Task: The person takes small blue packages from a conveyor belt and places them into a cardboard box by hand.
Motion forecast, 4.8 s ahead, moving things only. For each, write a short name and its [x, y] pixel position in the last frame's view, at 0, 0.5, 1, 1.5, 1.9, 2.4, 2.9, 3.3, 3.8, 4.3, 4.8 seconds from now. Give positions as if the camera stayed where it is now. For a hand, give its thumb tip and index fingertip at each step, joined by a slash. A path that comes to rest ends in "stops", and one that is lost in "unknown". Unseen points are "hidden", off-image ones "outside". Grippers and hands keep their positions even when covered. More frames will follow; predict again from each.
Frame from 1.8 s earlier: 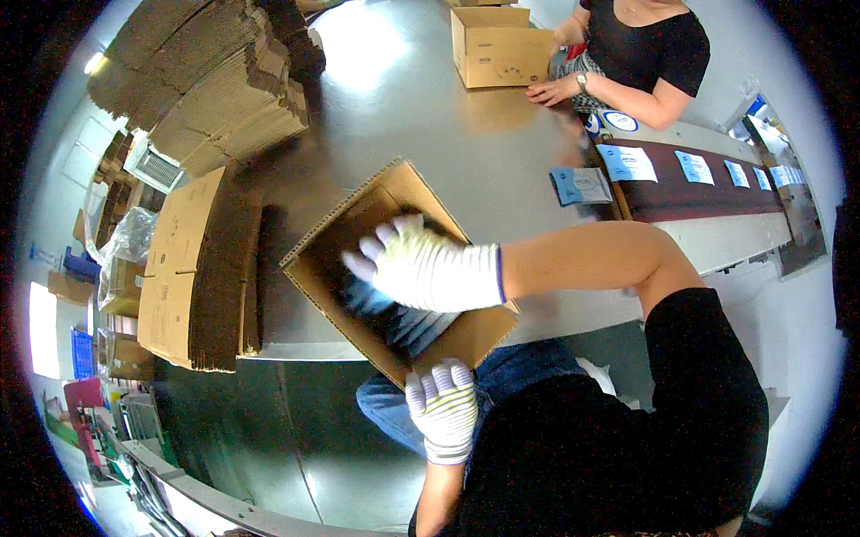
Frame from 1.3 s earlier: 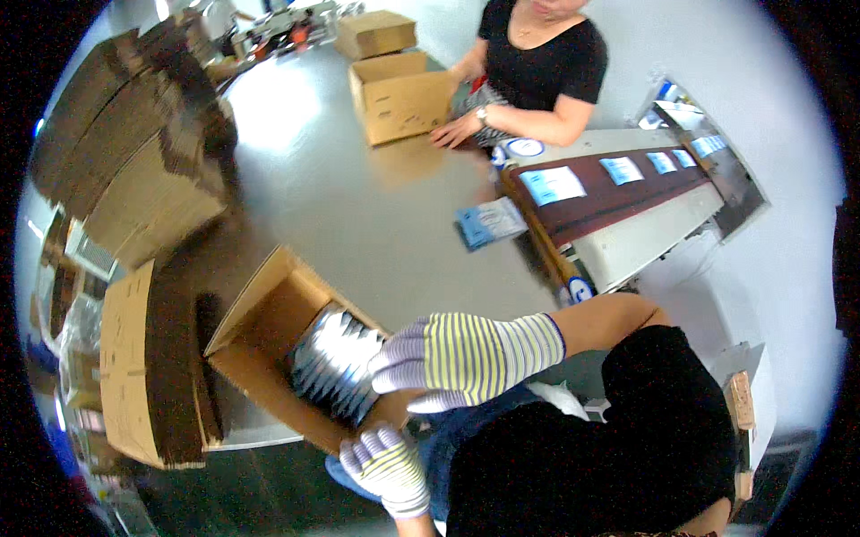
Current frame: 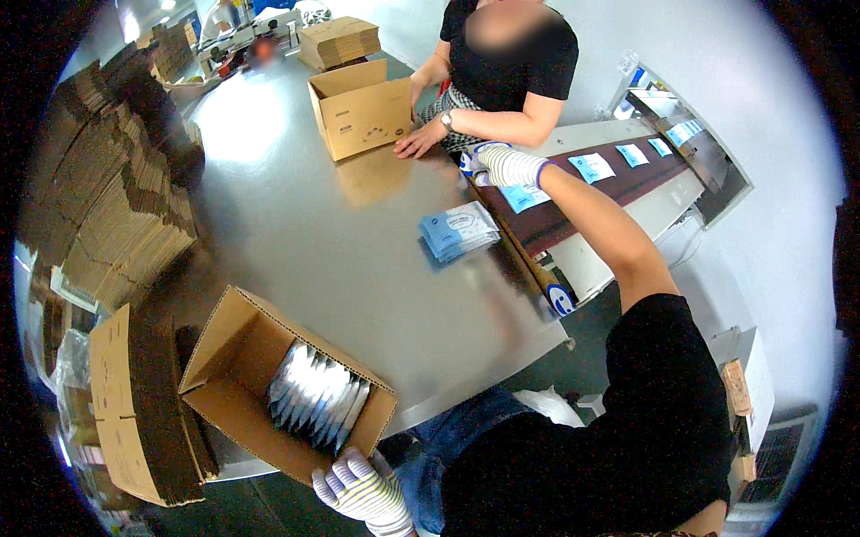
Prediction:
brown cardboard box: [286, 389] [281, 393] [274, 404] [262, 404] [251, 415] [260, 286] [224, 74] stops
brown cardboard box: [118, 405] [118, 405] [118, 405] [118, 405] [118, 405] [118, 405] [118, 405] [115, 402] [135, 423] [330, 411] [307, 431]
bunch of blue and white packets: [458, 231] [458, 238] [440, 318] [349, 285] [252, 370] [260, 260] hidden hidden hidden hidden hidden
left hand: [368, 453]/[351, 452] [368, 444]/[353, 451] [368, 443]/[352, 449] [373, 449]/[370, 454] [367, 459]/[354, 454] [329, 451]/[294, 438] [231, 485]/[197, 472] [164, 473]/[147, 468] outside/[190, 535] outside outside/[226, 515]
right hand: [478, 181]/[479, 172] [463, 238]/[458, 225] [444, 334]/[427, 321] [386, 283]/[348, 274] [302, 406]/[255, 376] [292, 309]/[274, 288] [330, 377]/[313, 347] [338, 387]/[322, 360] [329, 376]/[317, 338] [346, 238]/[338, 198] [314, 327]/[291, 234]

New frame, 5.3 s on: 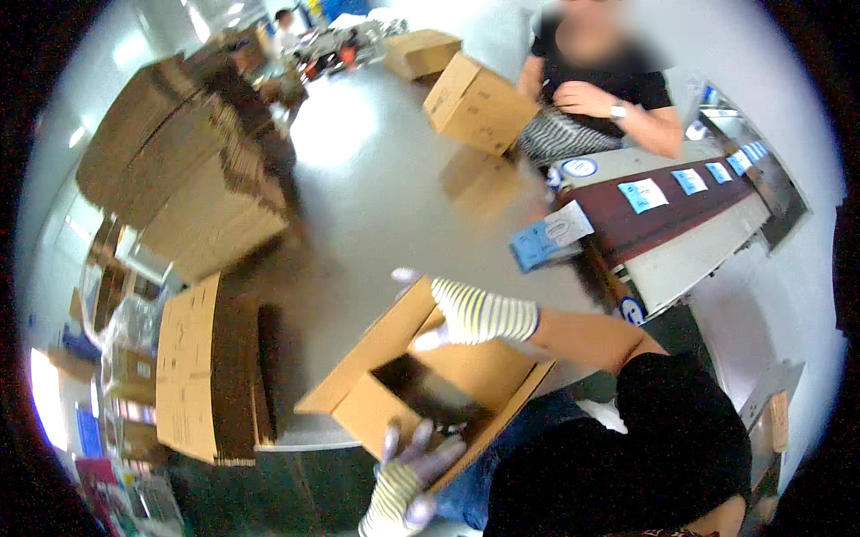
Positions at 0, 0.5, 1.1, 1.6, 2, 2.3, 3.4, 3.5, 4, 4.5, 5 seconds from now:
brown cardboard box: [423, 383] [413, 395] [361, 374] [370, 390] [377, 374] [362, 381] stops
left hand: [424, 461]/[427, 433] [419, 427]/[422, 396] [371, 437]/[356, 417] [308, 454]/[303, 437] [348, 451]/[337, 438] [400, 451]/[377, 455] [366, 454]/[373, 458] stops
right hand: [417, 347]/[399, 278] [425, 340]/[403, 308] [395, 385]/[381, 312] [411, 436]/[381, 401] [386, 360]/[379, 331] [366, 340]/[349, 334] [359, 336]/[347, 339] stops

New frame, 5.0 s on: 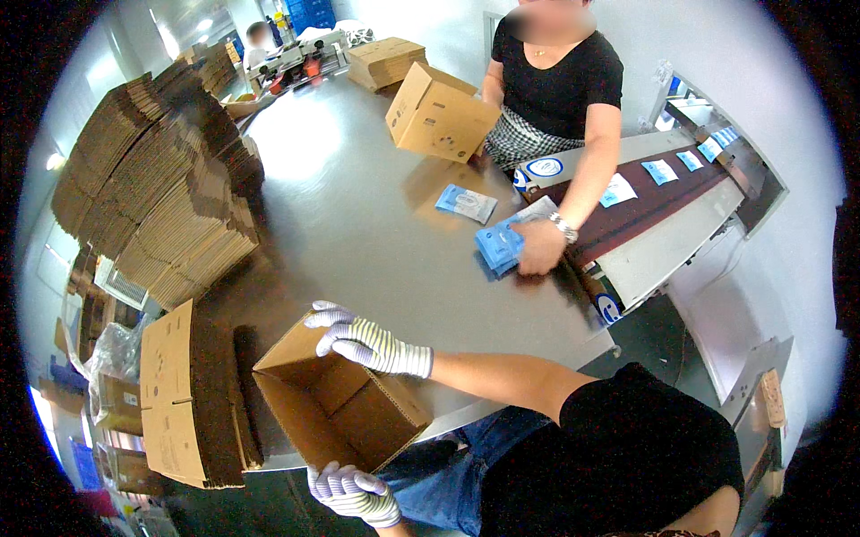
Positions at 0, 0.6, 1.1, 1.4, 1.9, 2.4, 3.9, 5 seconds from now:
bunch of blue and white packets: hidden hidden [519, 243] [519, 243] [519, 243] [494, 245] [433, 334] [397, 419]
left hand: [355, 470]/[357, 473] [353, 470]/[358, 474] [354, 471]/[359, 474] [374, 464]/[365, 476] [374, 462]/[364, 476] [373, 457]/[363, 470] [430, 455]/[410, 471] [436, 460]/[416, 474]
right hand: [333, 351]/[325, 356] [332, 350]/[324, 354] [333, 351]/[325, 355] [337, 348]/[322, 343] [416, 391]/[403, 376] [479, 263]/[478, 254] [467, 368]/[444, 337] [452, 380]/[427, 353]

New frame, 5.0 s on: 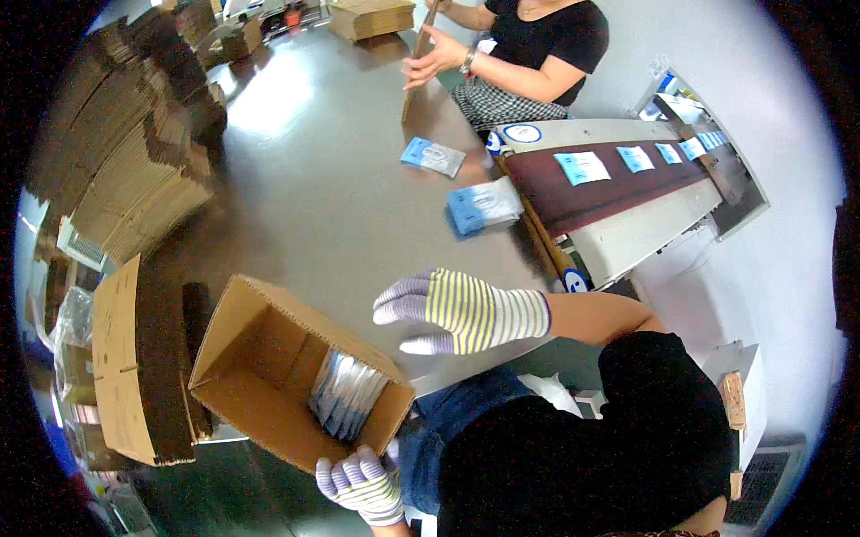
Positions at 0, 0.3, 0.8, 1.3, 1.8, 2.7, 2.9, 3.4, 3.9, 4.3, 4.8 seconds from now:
brown cardboard box: [298, 373] [315, 367] [311, 358] [305, 350] [256, 386] [255, 407] [294, 382] [313, 365] [318, 358] [309, 351] [286, 362]
bunch of blue and white packets: [347, 395] [351, 394] [351, 392] [350, 388] [338, 391] [331, 409] [354, 396] [356, 396] [357, 393] stops
bunch of blue and white packets: [484, 205] [484, 205] [484, 205] [490, 203] [442, 323] [300, 369] [312, 365] stops
bunch of blue and white packets: hidden hidden hidden hidden [482, 208] [482, 208] [482, 208] [482, 208] [482, 208] [482, 208] [452, 300]
right hand: [409, 351]/[381, 319] [451, 247]/[439, 220] [490, 172]/[486, 156] [497, 192]/[497, 184] [469, 337]/[446, 297] [366, 417]/[328, 393] [438, 236]/[428, 204] [543, 158]/[541, 151] [513, 166]/[510, 159] [488, 184]/[483, 175] [479, 314]/[460, 277]

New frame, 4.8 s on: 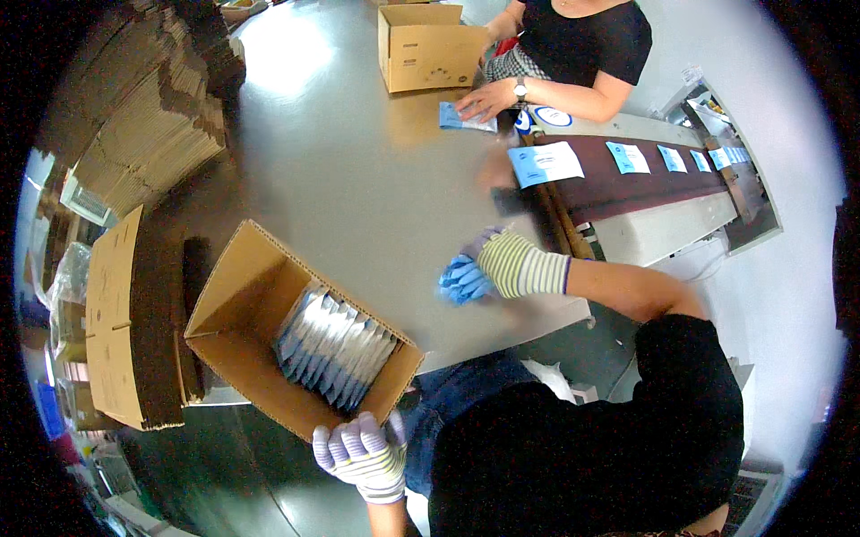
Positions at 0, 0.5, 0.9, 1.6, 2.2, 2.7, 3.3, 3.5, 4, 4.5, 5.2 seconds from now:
brown cardboard box: [302, 333] [218, 465] [162, 436] outside outside outside outside outside hidden hidden hidden
brown cardboard box: [113, 322] [113, 322] [113, 322] [113, 322] [122, 331] [280, 368] [341, 347] [332, 337] [317, 334] [279, 307] [303, 350]
bunch of blue and white packets: [312, 333] [317, 356] [318, 330] hidden hidden hidden hidden hidden hidden hidden hidden
bunch of blue and white packets: [468, 275] [237, 355] [249, 319] hidden hidden hidden hidden hidden hidden hidden hidden
left hand: [387, 409]/[370, 420] [405, 418]/[389, 422] [380, 414]/[364, 415] [283, 412]/[262, 397] [183, 413]/[159, 395] [216, 509]/[209, 481] [340, 492]/[341, 419] [264, 410]/[239, 372] [342, 372]/[325, 333] [268, 419]/[237, 394] [259, 433]/[210, 423]
right hand: [491, 293]/[475, 253] [288, 354]/[218, 288] [397, 422]/[384, 396] [316, 271]/[302, 232] [353, 315]/[342, 288] [308, 273]/[274, 174] [364, 365]/[354, 352] [349, 312]/[331, 314] [401, 391]/[346, 357] [351, 313]/[349, 218] [350, 417]/[318, 369]

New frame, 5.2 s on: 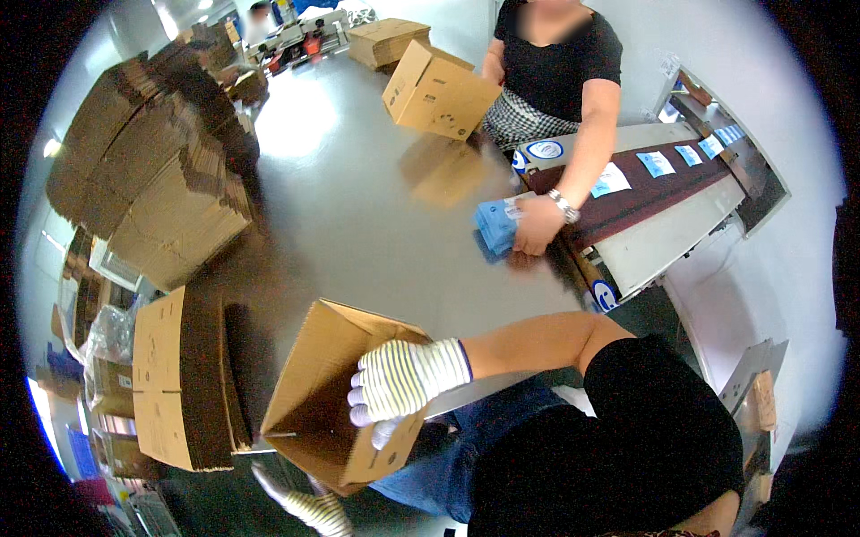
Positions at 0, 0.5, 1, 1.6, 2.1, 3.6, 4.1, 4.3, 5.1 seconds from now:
brown cardboard box: [343, 396] [339, 374] [324, 370] [324, 374] [323, 380] [320, 373] [323, 375] [313, 383] [322, 379]
left hand: [307, 470]/[260, 464] [373, 444]/[347, 446] [368, 432]/[348, 438] [357, 443]/[348, 447] [362, 446]/[351, 447] [361, 444]/[347, 446] [364, 437]/[351, 443] [358, 436]/[346, 447] [351, 436]/[354, 451]
right hand: [387, 448]/[357, 410] [349, 349]/[349, 340] [333, 340]/[336, 338] [329, 349]/[333, 349] [329, 350]/[332, 350] [327, 347]/[330, 349] [324, 346]/[315, 343] [334, 345]/[307, 316] [382, 361]/[368, 350]

